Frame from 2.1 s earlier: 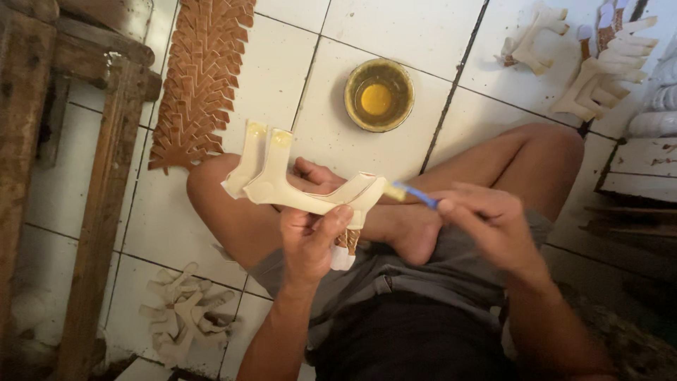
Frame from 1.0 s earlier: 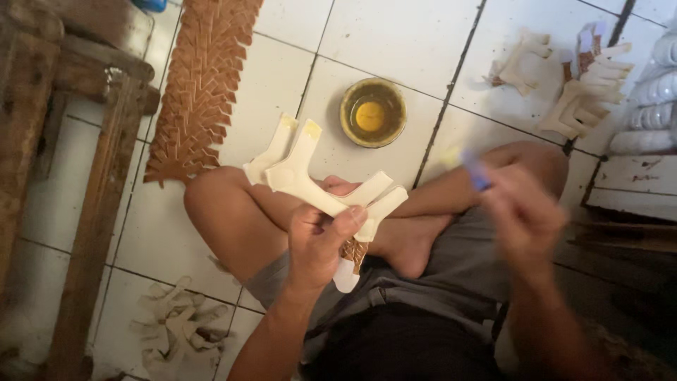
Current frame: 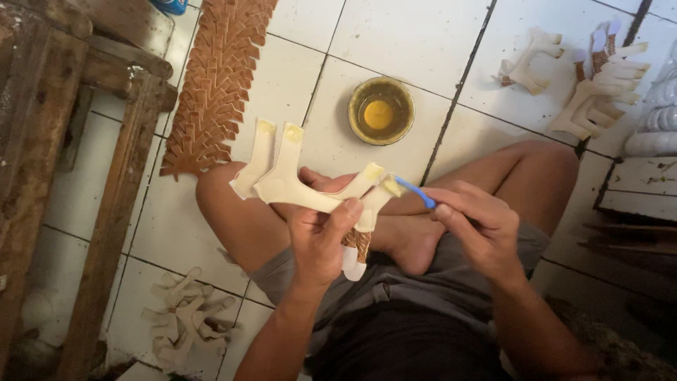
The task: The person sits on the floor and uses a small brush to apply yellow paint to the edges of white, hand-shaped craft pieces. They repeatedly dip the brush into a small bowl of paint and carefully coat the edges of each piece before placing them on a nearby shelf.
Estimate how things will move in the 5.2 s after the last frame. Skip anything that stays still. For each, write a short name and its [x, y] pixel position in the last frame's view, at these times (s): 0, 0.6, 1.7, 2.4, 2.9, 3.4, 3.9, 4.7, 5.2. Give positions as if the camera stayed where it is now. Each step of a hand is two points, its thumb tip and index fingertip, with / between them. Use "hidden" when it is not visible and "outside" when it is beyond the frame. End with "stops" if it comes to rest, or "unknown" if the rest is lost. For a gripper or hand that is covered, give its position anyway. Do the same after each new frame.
blue toothbrush: [414, 190] [425, 184] [600, 130] [580, 131] [581, 132] [587, 125] [596, 128] [509, 110] [494, 97]
bunch of cream sandal straps: [309, 195] [319, 193] [494, 71] [537, 39] [537, 41] [538, 48] stops
left hand: [354, 206]/[360, 179] [362, 206]/[374, 182] [486, 92]/[482, 80] [531, 48]/[524, 29] [530, 52]/[525, 28] [507, 38]/outside [195, 190]/[177, 176] [233, 280]/[220, 274] [243, 254]/[248, 248]
right hand: [442, 209]/[431, 192] [459, 196]/[455, 186] [591, 154]/[579, 146] [580, 149]/[572, 139] [581, 150]/[573, 138] [583, 146]/[572, 137] [585, 149]/[578, 152] [513, 120]/[504, 114] [503, 121]/[495, 118]

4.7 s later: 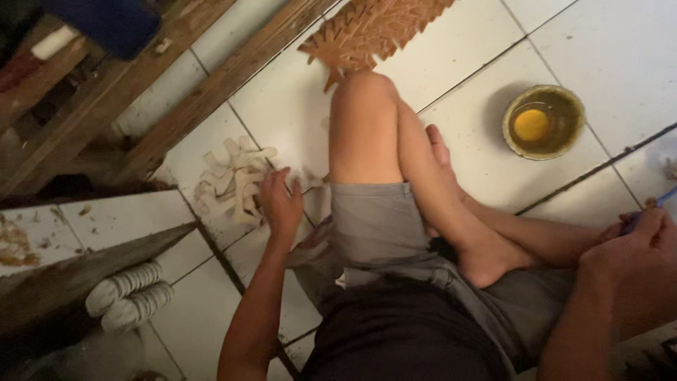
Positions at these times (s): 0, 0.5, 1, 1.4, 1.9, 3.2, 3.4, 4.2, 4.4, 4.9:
blue toothbrush: [658, 203] [661, 181] [655, 182] [553, 143] [607, 167] [609, 182] [621, 161] [593, 178] [592, 183] [602, 231]
single cream sandal strap: [314, 182] [330, 178] [353, 173] [357, 168] [429, 177] [516, 170] [513, 159] [533, 175] [535, 185] [529, 173]
left hand: [298, 180]/[290, 168] [315, 165]/[321, 164] [362, 220]/[359, 211] [359, 141]/[350, 135] [430, 149]/[434, 127] [560, 143]/[566, 125] [558, 130]/[559, 114] [568, 143]/[575, 127] [568, 160]/[575, 142] [576, 144]/[587, 103]
right hand: [654, 215]/[648, 204] [651, 210]/[643, 202] [637, 206]/[625, 204] [558, 169]/[562, 161] [617, 192]/[619, 190] [617, 217]/[632, 197] [628, 195]/[641, 175] [599, 209]/[608, 190] [601, 216]/[612, 200] [562, 223]/[560, 220]

